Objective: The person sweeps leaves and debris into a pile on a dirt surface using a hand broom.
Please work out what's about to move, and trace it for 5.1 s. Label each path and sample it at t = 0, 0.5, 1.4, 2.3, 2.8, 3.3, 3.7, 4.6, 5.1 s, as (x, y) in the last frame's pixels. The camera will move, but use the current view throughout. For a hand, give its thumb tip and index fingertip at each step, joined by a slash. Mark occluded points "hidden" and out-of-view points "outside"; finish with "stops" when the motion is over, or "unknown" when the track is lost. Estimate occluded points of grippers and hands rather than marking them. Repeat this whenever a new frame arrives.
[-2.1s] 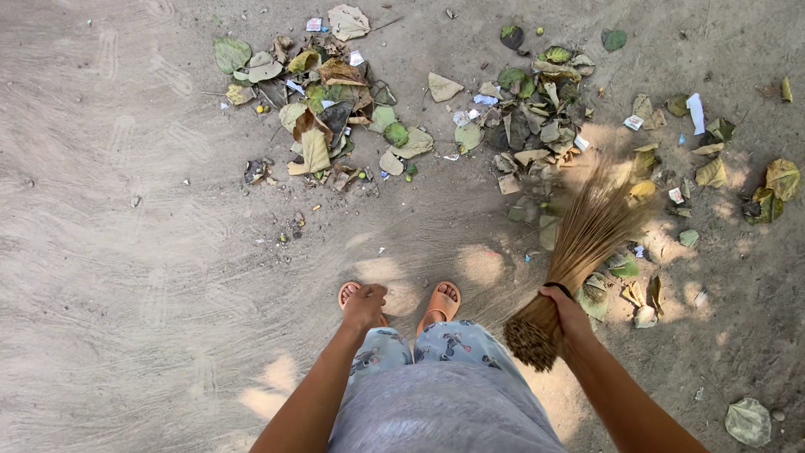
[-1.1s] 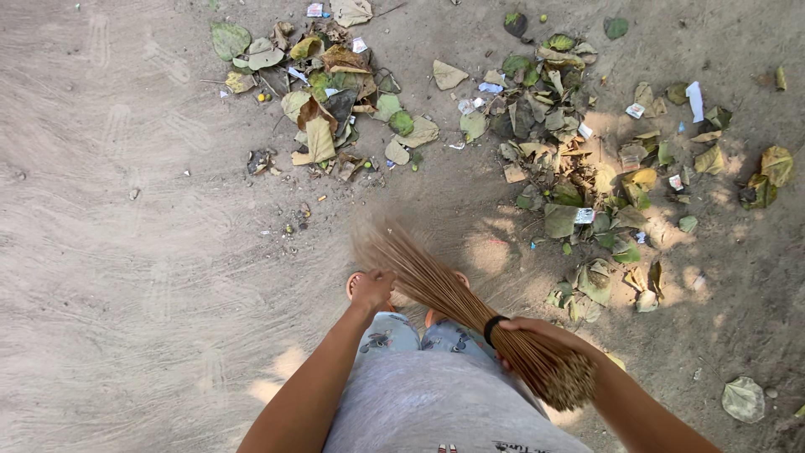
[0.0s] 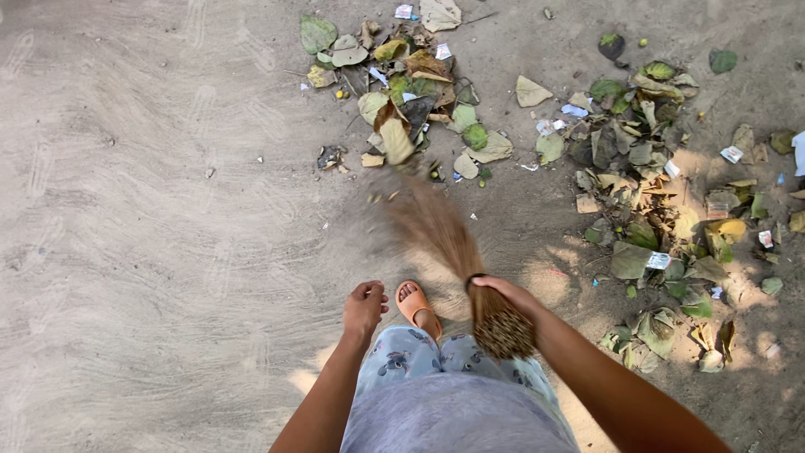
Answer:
stick hand broom: (462, 264) (388, 265) (531, 238) (753, 316) (490, 211) (389, 157) (485, 127) (492, 122) (647, 128)
pile of leaves and paper scraps: (654, 186) (654, 186) (654, 186) (700, 201) (668, 167) (668, 167) (646, 72) (712, 46) (742, 66)
left hand: (380, 285)/(383, 285) (375, 258)/(375, 254) (426, 253)/(423, 249) (501, 253)/(495, 248) (413, 196)/(414, 193) (314, 193)/(317, 192) (361, 174)/(362, 175) (427, 159)/(425, 159) (457, 138)/(452, 140)
right hand: (474, 285)/(473, 306) (415, 273)/(416, 291) (552, 262)/(537, 279) (705, 310)/(692, 317) (506, 210)/(482, 234) (410, 161)/(406, 175) (464, 146)/(454, 164) (499, 134)/(488, 153) (626, 154)/(615, 170)

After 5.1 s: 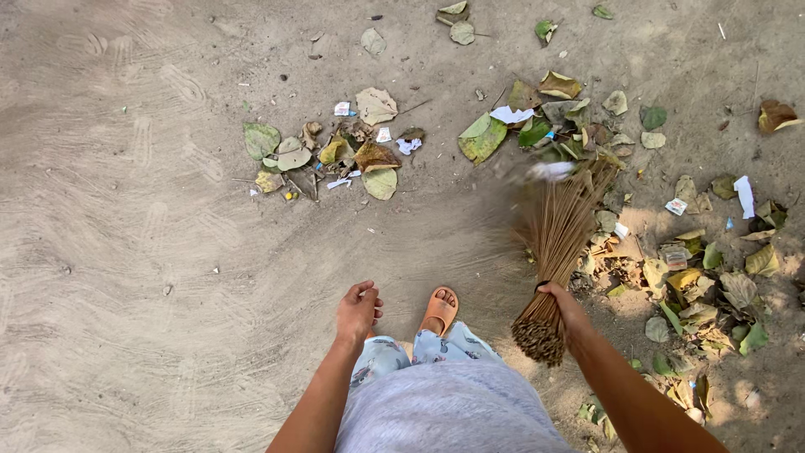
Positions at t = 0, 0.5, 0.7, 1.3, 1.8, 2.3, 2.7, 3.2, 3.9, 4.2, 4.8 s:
stick hand broom: (556, 258) (554, 275) (549, 256) (226, 294) (373, 165) (338, 207) (306, 177) (225, 166) (374, 105) (386, 84) (389, 66)
pile of leaves and paper scraps: (623, 214) (632, 214) (632, 213) (619, 189) stops
left hand: (374, 290)/(374, 285) (387, 286)/(385, 280) (384, 289)/(382, 283) (227, 283)/(232, 279) (249, 245)/(258, 247) (256, 217)/(265, 221) (238, 217)/(247, 221) (195, 221)/(192, 220) (260, 146)/(259, 148) (286, 141)/(284, 143) (286, 115)/(286, 118)
right hand: (539, 287)/(534, 299) (566, 291)/(551, 304) (517, 267)/(504, 279) (241, 296)/(248, 322) (368, 175)/(373, 194) (349, 211)/(347, 230) (285, 195)/(290, 214) (230, 169)/(237, 190) (374, 111)/(372, 132) (372, 98)/(366, 118) (367, 81)/(364, 99)

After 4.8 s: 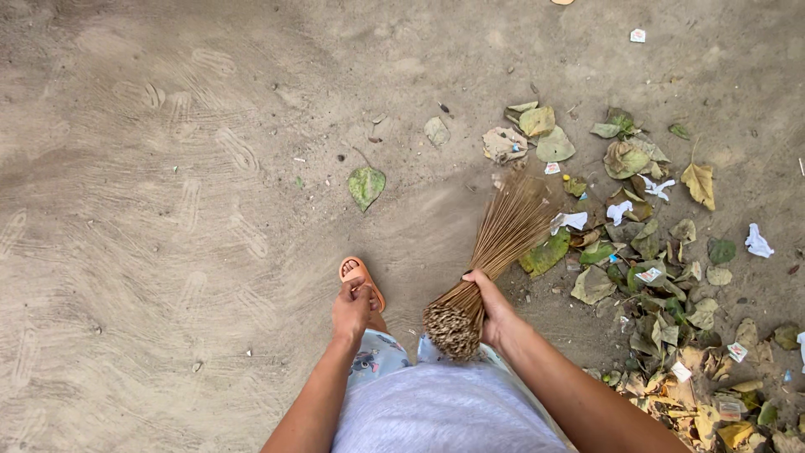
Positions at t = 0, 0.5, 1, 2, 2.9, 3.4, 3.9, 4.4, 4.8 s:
stick hand broom: (491, 262) (282, 243) (367, 177) (370, 173) (513, 137) (526, 172) (485, 122) (282, 107) (339, 49)
pile of leaves and paper scraps: (657, 287) (657, 287) (657, 287) (657, 287) (629, 171) (647, 261) stops
left hand: (368, 286)/(365, 279) (286, 250)/(281, 247) (292, 207)/(304, 213) (351, 191)/(360, 202) (362, 165)/(365, 170) (395, 147)/(398, 154) (423, 146)/(425, 160) (309, 100)/(322, 112) (321, 61)/(331, 70)
right hand: (465, 275)/(457, 289) (299, 247)/(298, 269) (333, 191)/(326, 207) (352, 192)/(339, 223) (467, 150)/(459, 161) (542, 178)/(530, 190) (472, 128)/(460, 146) (380, 93)/(372, 111) (383, 79)/(374, 95)

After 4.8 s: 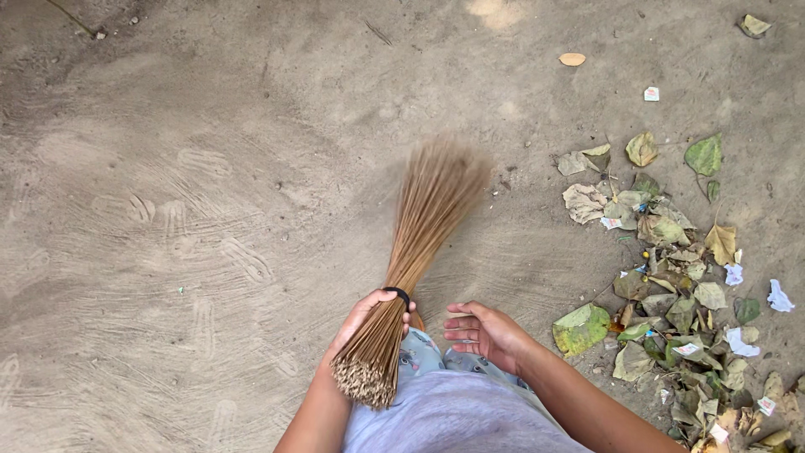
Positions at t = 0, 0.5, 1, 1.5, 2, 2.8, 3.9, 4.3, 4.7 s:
stick hand broom: (407, 271) (371, 246) (459, 232) (534, 213) (663, 194) (525, 132) (419, 65) (263, 55) (458, 35)
pile of leaves and paper scraps: (673, 308) (673, 308) (673, 308) (673, 308) (705, 296) (641, 109) stops
left hand: (391, 292)/(400, 295) (400, 250)/(410, 259) (455, 245)/(467, 258) (456, 196)/(450, 192) (502, 184)/(496, 179) (506, 145)/(502, 173) (411, 75)/(418, 96) (288, 44)/(302, 65) (460, 40)/(458, 61)
right hand: (463, 305)/(448, 310) (480, 306)/(464, 310) (465, 238)/(443, 255) (546, 223)/(535, 238) (648, 207)/(634, 216) (524, 138)/(502, 167) (479, 83)/(465, 96) (477, 38)/(463, 52) (521, 7)/(508, 25)

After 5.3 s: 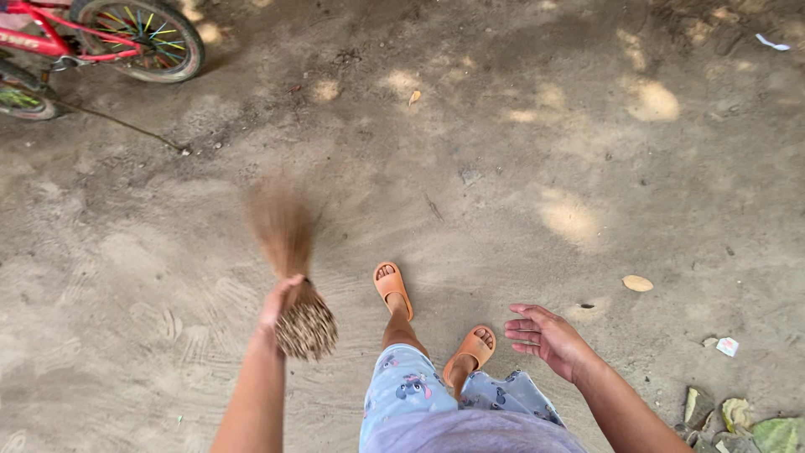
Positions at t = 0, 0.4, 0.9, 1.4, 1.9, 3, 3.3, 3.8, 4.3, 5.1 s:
stick hand broom: (294, 274) (344, 230) (276, 204) (261, 147) (422, 115) (550, 88) (527, 3) (637, 69) outside (727, 57)
left hand: (301, 277)/(317, 291) (365, 236)/(377, 249) (261, 213)/(279, 232) (275, 141)/(288, 149) (391, 124)/(397, 145) (540, 92)/(538, 106) (512, 9)/(503, 28) outside outside outside
right hand: (527, 309)/(512, 309) (501, 271)/(487, 272) (449, 224)/(441, 230) (465, 228)/(456, 234) (479, 153)/(471, 163) (545, 86)/(509, 106) (534, 10)/(510, 25) (601, 63)/(589, 75) outside/(546, 7) (724, 65)/(698, 77)

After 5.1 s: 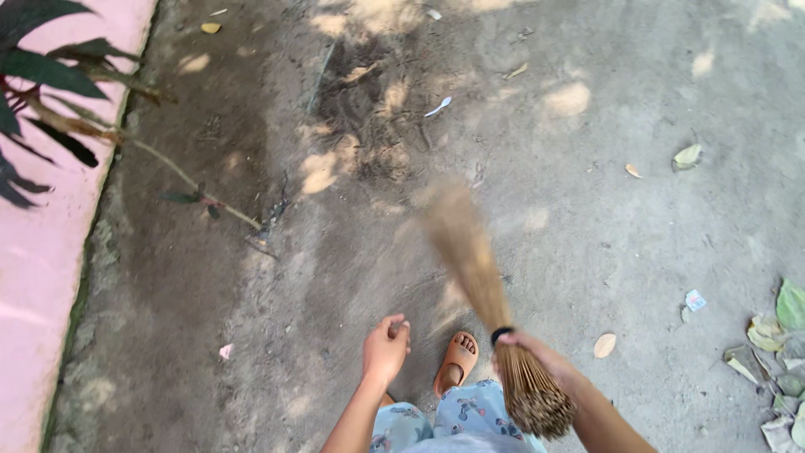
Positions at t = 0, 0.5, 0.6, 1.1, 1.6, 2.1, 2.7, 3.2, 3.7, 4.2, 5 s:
stick hand broom: (493, 315) (622, 336) (628, 326) (444, 256) (519, 189) (496, 121) (458, 40) (449, 14) outside outside outside
white plastic spoon: (439, 107) (439, 107) (439, 107) (439, 107) (439, 107) (439, 107) (447, 95) (648, 35) (674, 26) (680, 29) (680, 29)
left hand: (407, 325)/(403, 319) (439, 291)/(436, 284) (444, 282)/(442, 276) (434, 212)/(434, 210) (393, 184)/(394, 184) (405, 118)/(404, 120) (414, 105)/(412, 109) (406, 61)/(405, 65) (379, 49)/(379, 55) (381, 14)/(381, 21) outside
right hand: (504, 338)/(498, 349) (605, 348)/(601, 358) (592, 339)/(589, 349) (467, 262)/(457, 280) (495, 202)/(487, 218) (505, 119)/(497, 143) (472, 38)/(464, 50) (463, 16)/(456, 34) (520, 4)/(510, 12) outside outside

